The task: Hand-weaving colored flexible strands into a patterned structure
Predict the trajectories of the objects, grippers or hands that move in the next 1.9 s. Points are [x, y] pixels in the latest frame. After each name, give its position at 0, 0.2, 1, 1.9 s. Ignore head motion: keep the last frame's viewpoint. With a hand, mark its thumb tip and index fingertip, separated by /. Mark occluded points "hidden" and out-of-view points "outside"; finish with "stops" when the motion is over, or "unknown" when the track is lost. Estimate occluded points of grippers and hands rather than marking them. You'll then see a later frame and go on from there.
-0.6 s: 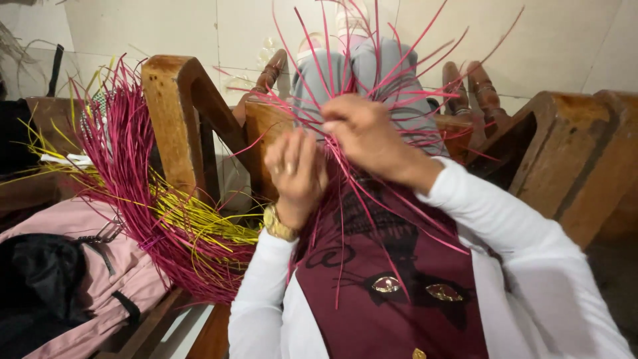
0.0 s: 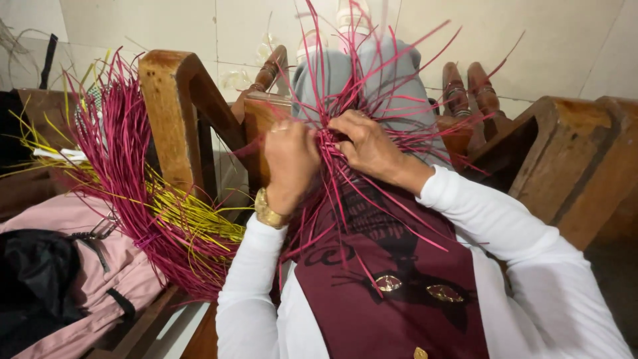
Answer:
left hand: [311, 129]/[306, 137] [304, 135]/[306, 138] [325, 138]/[328, 142] [327, 143]/[334, 143]
right hand: [338, 144]/[325, 126] [337, 146]/[325, 128] [332, 138]/[323, 128] [339, 148]/[334, 151]

